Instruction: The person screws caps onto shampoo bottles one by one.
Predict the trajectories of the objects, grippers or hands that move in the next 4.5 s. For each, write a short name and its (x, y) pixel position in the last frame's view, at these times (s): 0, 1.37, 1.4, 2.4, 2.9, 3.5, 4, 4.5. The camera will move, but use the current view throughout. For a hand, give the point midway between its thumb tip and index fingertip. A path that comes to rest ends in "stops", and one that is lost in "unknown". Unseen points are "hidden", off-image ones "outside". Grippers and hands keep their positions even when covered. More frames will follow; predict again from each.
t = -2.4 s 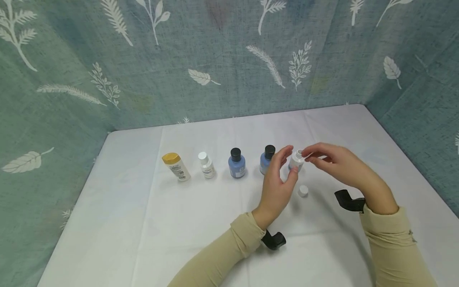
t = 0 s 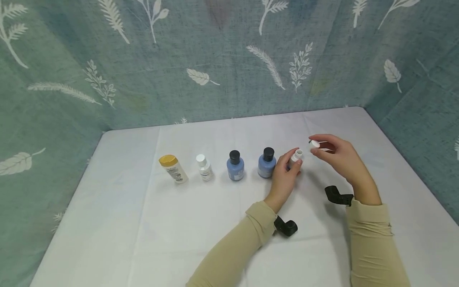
small white bottle cap: (315, 143) (301, 151) stops
right hand: (302, 143) (290, 151) stops

